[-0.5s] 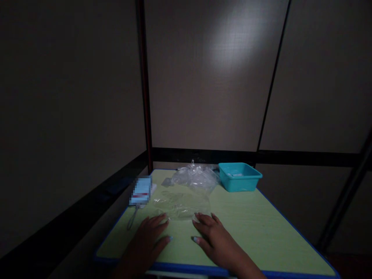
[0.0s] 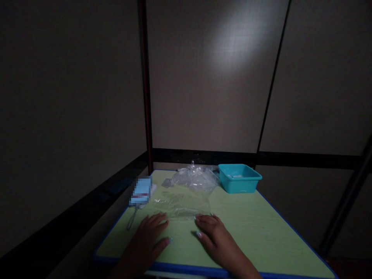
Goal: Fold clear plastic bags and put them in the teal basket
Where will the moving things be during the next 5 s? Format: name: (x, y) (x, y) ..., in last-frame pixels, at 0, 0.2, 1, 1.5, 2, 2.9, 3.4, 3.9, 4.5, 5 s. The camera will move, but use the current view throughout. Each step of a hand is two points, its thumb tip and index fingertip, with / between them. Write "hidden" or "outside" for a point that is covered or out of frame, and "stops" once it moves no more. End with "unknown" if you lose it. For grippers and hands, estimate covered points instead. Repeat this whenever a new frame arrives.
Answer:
clear plastic bag: (181, 205) (181, 206) (188, 221) (188, 218) (190, 220) (198, 224) (195, 225) (191, 225) (184, 221) (186, 222)
left hand: (165, 241)/(169, 224) (165, 241)/(170, 225) (164, 233)/(168, 230) (165, 213)/(165, 214) (165, 218)/(164, 220) (176, 216)/(175, 221) (172, 214)/(170, 218) (208, 257)/(206, 224) (208, 258)/(203, 225) (190, 250)/(191, 223)
right hand: (200, 235)/(194, 222) (204, 228)/(198, 224) (210, 239)/(209, 218) (212, 242)/(208, 221) (216, 227)/(215, 236) (221, 220)/(223, 230) (223, 223)/(224, 228) (224, 223)/(224, 228) (206, 224)/(204, 206) (201, 227)/(201, 210)

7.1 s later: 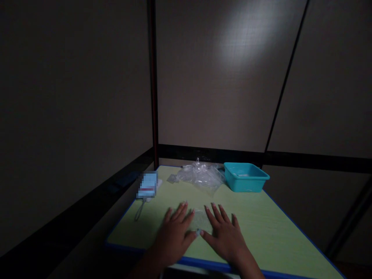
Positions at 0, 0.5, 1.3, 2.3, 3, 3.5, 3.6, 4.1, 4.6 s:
left hand: (196, 234)/(196, 212) (211, 232)/(205, 212) (207, 231)/(203, 209) (219, 230)/(211, 210) (184, 223)/(180, 206) (191, 224)/(183, 204) (206, 232)/(199, 209) (204, 229)/(199, 210) (197, 225)/(190, 206)
right hand: (203, 231)/(206, 207) (206, 231)/(206, 207) (204, 231)/(206, 207) (213, 219)/(212, 203) unknown

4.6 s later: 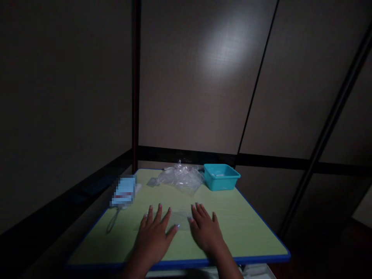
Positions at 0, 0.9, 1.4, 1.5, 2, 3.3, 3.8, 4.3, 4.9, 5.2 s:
clear plastic bag: (173, 220) (175, 220) (177, 219) (178, 219) (178, 219) (176, 211) (171, 208) (169, 209) (166, 214) (170, 215)
right hand: (193, 219)/(193, 206) (198, 219)/(202, 216) (200, 212)/(200, 213) (200, 212)/(201, 213) (201, 215)/(203, 217) (188, 192)/(189, 196) (179, 189)/(176, 194) (176, 217)/(179, 204) (176, 226)/(174, 209) (193, 230)/(188, 219)

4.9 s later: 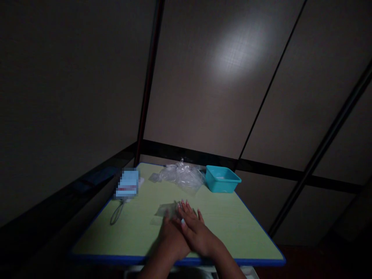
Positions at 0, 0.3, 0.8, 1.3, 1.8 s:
left hand: (199, 234)/(201, 212) (193, 237)/(189, 215) (187, 232)/(188, 222) (183, 228)/(187, 225) (183, 229)/(187, 229)
right hand: (182, 224)/(179, 207) (197, 228)/(192, 218) (196, 242)/(188, 228) (187, 245)/(180, 225) (185, 247)/(182, 222)

